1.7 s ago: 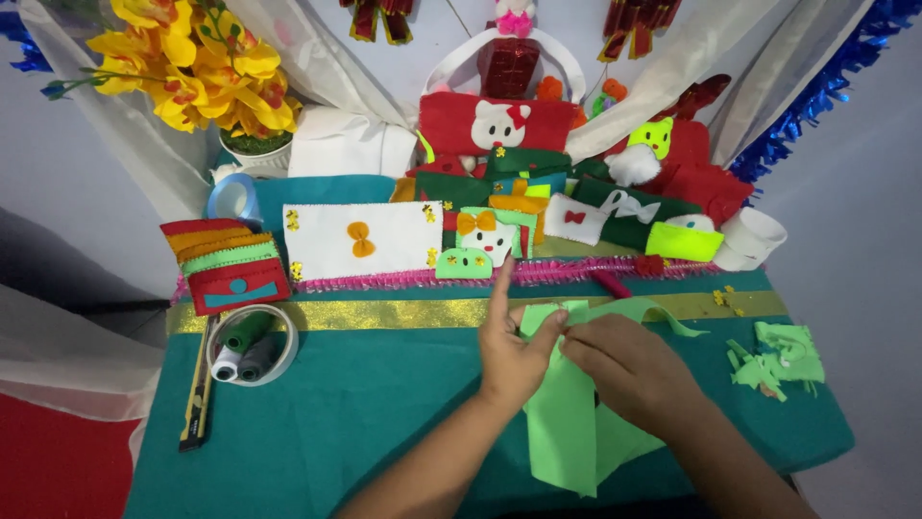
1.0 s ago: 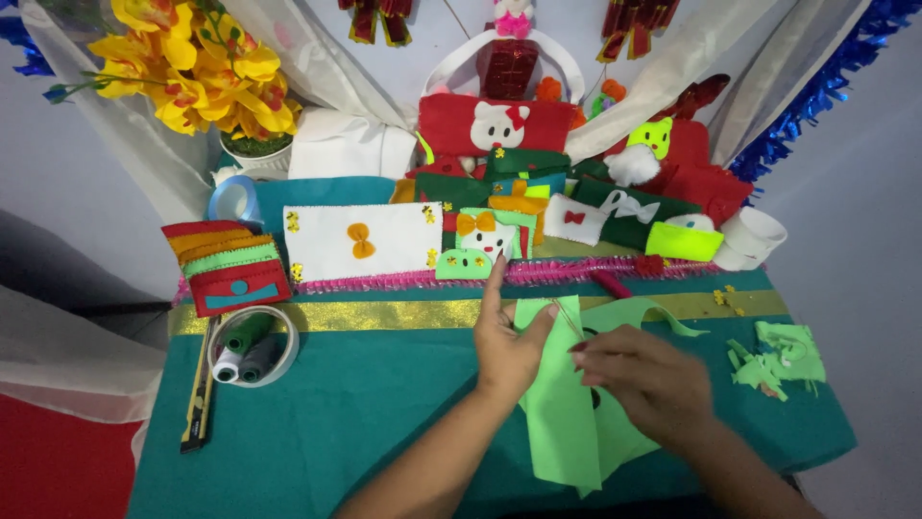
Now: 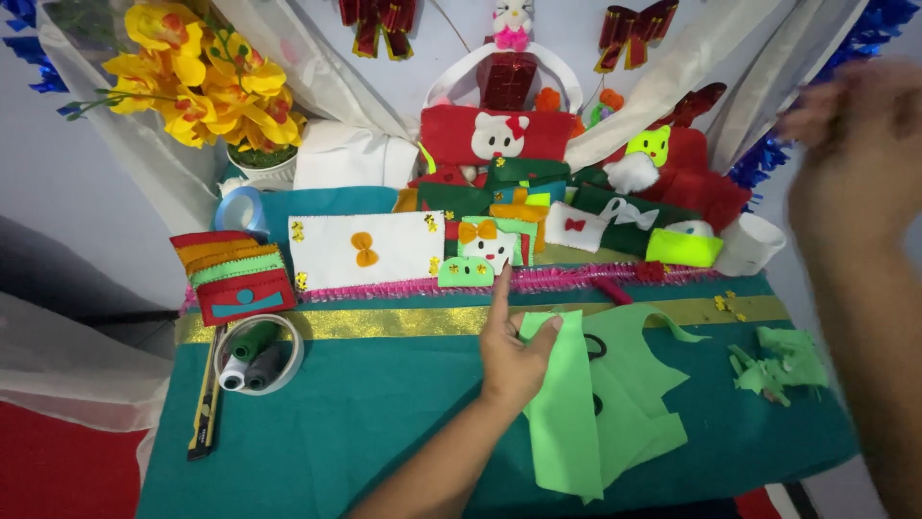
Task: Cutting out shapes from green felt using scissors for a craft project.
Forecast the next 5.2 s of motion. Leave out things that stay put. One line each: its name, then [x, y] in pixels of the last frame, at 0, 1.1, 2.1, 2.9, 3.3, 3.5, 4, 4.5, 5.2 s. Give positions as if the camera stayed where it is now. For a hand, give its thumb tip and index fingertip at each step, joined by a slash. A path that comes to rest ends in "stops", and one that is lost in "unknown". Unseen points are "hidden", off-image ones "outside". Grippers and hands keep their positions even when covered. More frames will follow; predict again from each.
sewing needle with thread: hidden hidden hidden hidden hidden hidden [569, 342] [570, 346] [630, 307]
left hand: [560, 321]/[507, 265] [551, 317]/[536, 276] [552, 328]/[517, 280] [562, 321]/[511, 269] [558, 317]/[509, 269] [555, 311]/[507, 268] [552, 317]/[530, 276] [569, 331]/[541, 276] [556, 327]/[524, 268]
right hand: [866, 80]/[834, 75] [603, 310]/[601, 302] [580, 303]/[583, 307] [883, 311]/[895, 316] unknown

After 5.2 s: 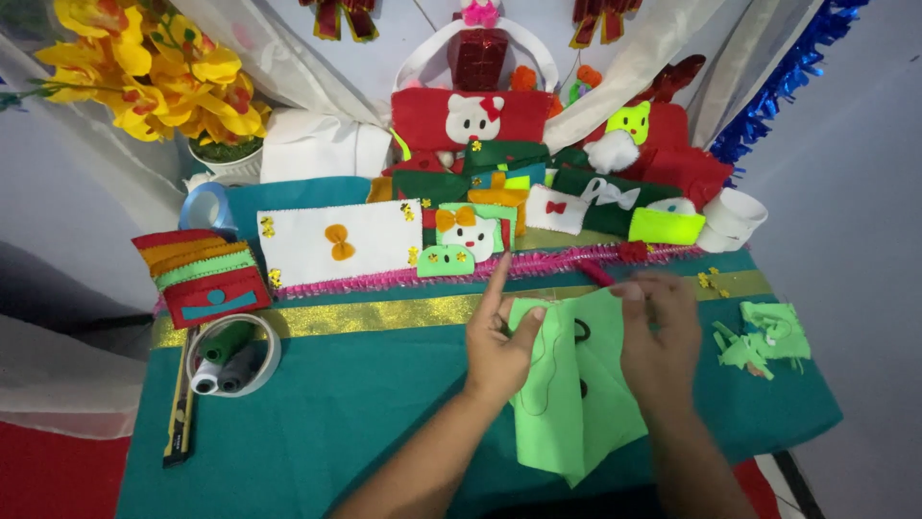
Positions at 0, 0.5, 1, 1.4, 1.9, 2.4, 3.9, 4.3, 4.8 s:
sewing needle with thread: [611, 290] [550, 305] [573, 267] [666, 303] [588, 283] [572, 306] hidden hidden [561, 327]
left hand: [537, 313]/[502, 255] [540, 313]/[499, 253] [552, 317]/[507, 249] [536, 314]/[492, 257] [557, 324]/[512, 255] [561, 323]/[517, 252] [567, 325]/[529, 263] [562, 320]/[557, 307] [552, 312]/[555, 302]
right hand: [626, 284]/[610, 291] [553, 304]/[556, 297] [588, 273]/[578, 282] [724, 289]/[706, 294] [614, 283]/[599, 279] [585, 304]/[570, 304] [921, 221]/[892, 227] [610, 381]/[612, 401] [575, 341]/[554, 327]

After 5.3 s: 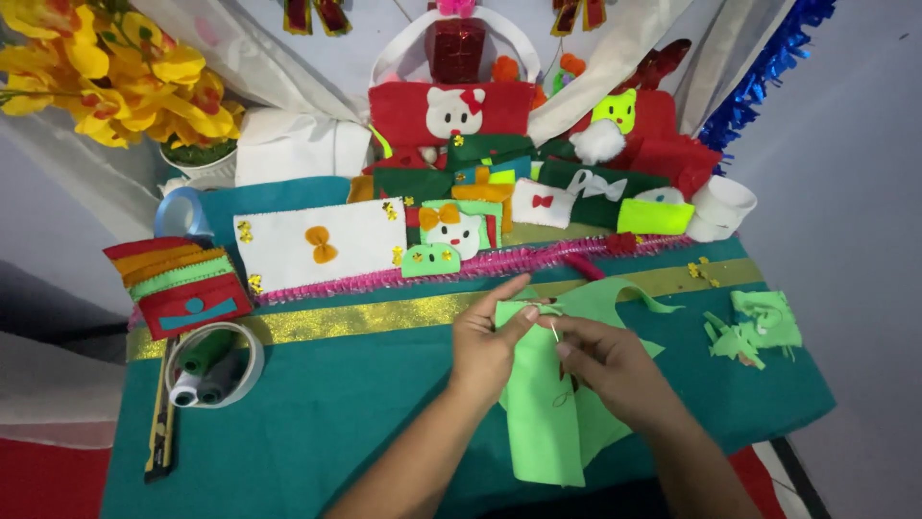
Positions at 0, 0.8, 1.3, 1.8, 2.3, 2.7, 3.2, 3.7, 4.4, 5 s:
sewing needle with thread: [555, 332] [574, 324] [563, 313] [557, 300] [550, 296] [547, 296] [546, 298] [562, 296] [558, 305] hidden
left hand: [536, 308]/[527, 275] [545, 314]/[517, 269] [544, 310]/[504, 255] [539, 316]/[499, 259] [536, 300]/[528, 289] [538, 306]/[535, 296] [540, 305]/[532, 298] [536, 303]/[538, 295] [533, 302]/[537, 299] [517, 299]/[524, 297]
right hand: [559, 347]/[540, 317] [583, 333]/[576, 338] [575, 324]/[576, 309] [567, 300]/[563, 297] [562, 304]/[560, 300] [562, 299]/[561, 295] [559, 305]/[576, 297] [584, 296]/[590, 292] [566, 308]/[568, 286] [569, 306]/[545, 301]

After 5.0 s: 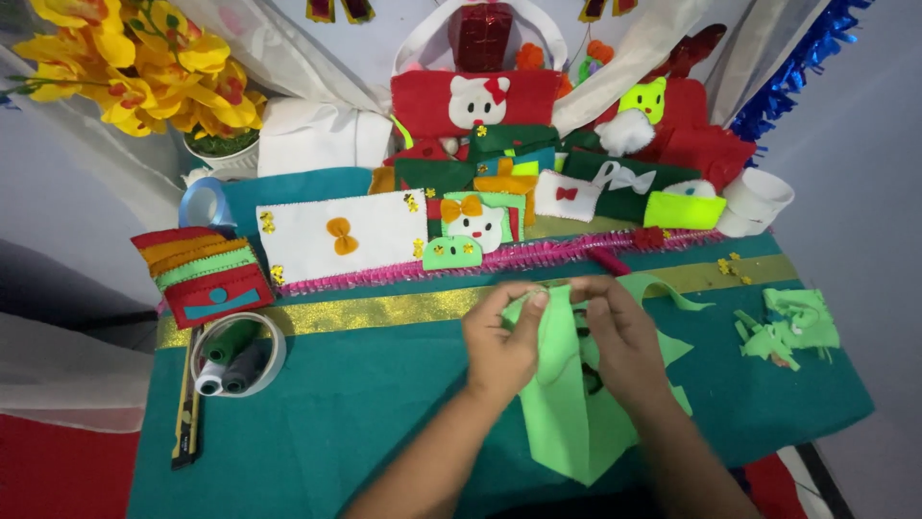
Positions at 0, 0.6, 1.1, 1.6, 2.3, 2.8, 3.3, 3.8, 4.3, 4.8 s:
folded light green felt piece: [555, 381] [535, 356] [537, 357] [545, 362] [553, 367] [555, 373] [554, 376] [560, 387] [552, 382] [553, 382]
sewing needle with thread: hidden hidden hidden [546, 329] [542, 296] [551, 299] [551, 289] [579, 277] [645, 257] [721, 234]
left hand: [539, 295]/[546, 292] [509, 273]/[508, 269] [494, 271]/[490, 268] [521, 278]/[520, 272] [535, 289]/[536, 280] [544, 299]/[525, 270] [534, 305]/[521, 272] [561, 307]/[549, 277] [546, 299]/[522, 261] [553, 300]/[514, 255]
right hand: [593, 302]/[567, 297] [722, 430]/[695, 441] outside/[705, 484] [553, 347]/[543, 344] [550, 300]/[541, 287] [563, 309]/[554, 308] [595, 274]/[591, 274] [586, 272]/[577, 279] [665, 230]/[668, 210] [741, 240]/[726, 239]

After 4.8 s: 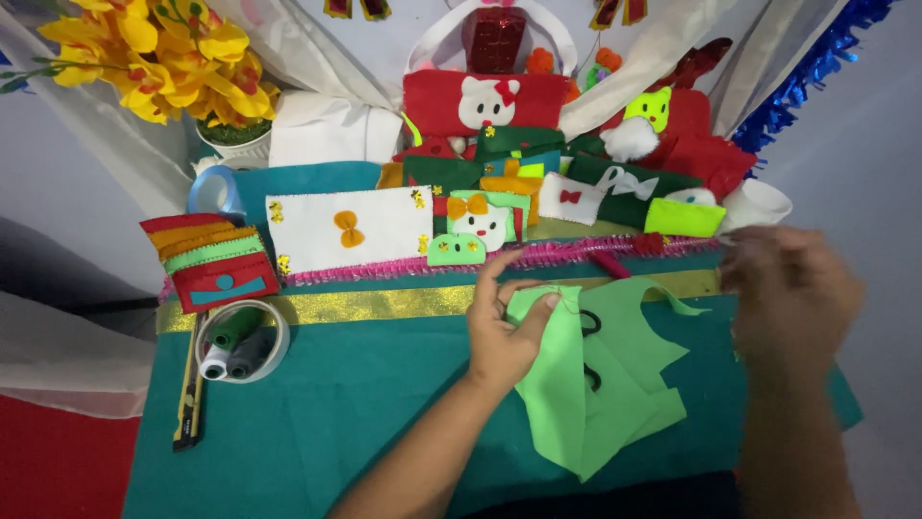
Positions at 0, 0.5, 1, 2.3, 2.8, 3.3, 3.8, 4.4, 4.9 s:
sewing needle with thread: [722, 241] [575, 296] [576, 295] [568, 300] [556, 297] [636, 244] hidden hidden [562, 303]
left hand: [556, 299]/[520, 254] [552, 300]/[521, 255] [547, 300]/[518, 255] [540, 298]/[506, 249] [537, 288]/[501, 240] [549, 292]/[516, 246] [554, 300]/[521, 252] [539, 291]/[536, 272] [554, 293]/[551, 285]
right hand: [741, 248]/[726, 247] [591, 301]/[574, 298] [588, 301]/[577, 300] [569, 311]/[566, 308] [562, 329]/[554, 322] [697, 225]/[675, 217] [797, 94]/[764, 85] [787, 260]/[790, 250] [577, 317]/[563, 303]

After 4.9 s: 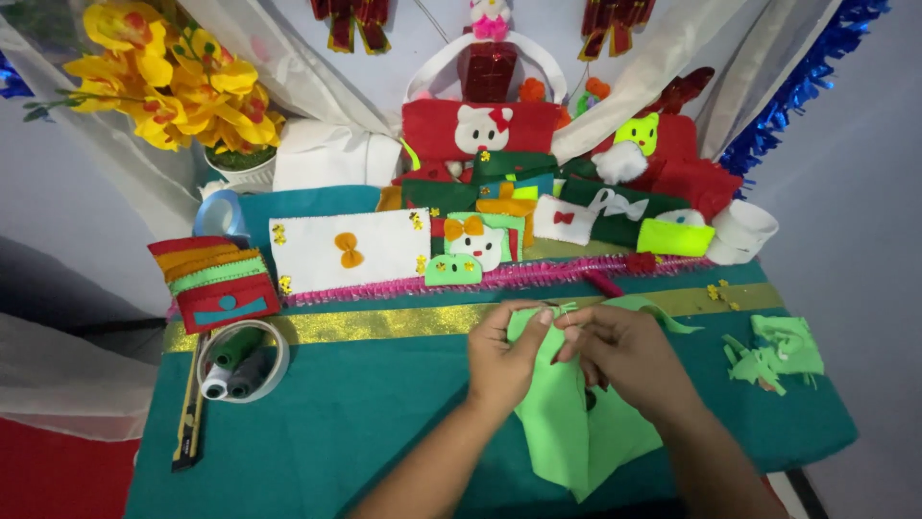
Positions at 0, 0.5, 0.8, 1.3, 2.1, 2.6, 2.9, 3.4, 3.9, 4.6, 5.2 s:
sewing needle with thread: [556, 320] [560, 321] [564, 320] [610, 282] [588, 276] [669, 267] [711, 251] [645, 301] [579, 314] [565, 320] [558, 331]
left hand: [548, 310]/[546, 302] [550, 319]/[551, 299] [546, 324]/[535, 293] [548, 321]/[532, 293] [542, 319]/[519, 283] [543, 316]/[514, 279] [539, 309]/[511, 277] [541, 312]/[513, 278] [544, 315]/[519, 280] [547, 324]/[520, 281] [544, 314]/[515, 272]
right hand: [570, 334]/[558, 320] [572, 332]/[557, 321] [578, 330]/[568, 322] [610, 281]/[608, 284] [621, 262]/[607, 271] [677, 265]/[704, 282] [711, 266]/[730, 232] [670, 289]/[658, 285] [588, 313]/[580, 312] [571, 324]/[570, 326] [562, 356]/[557, 346]

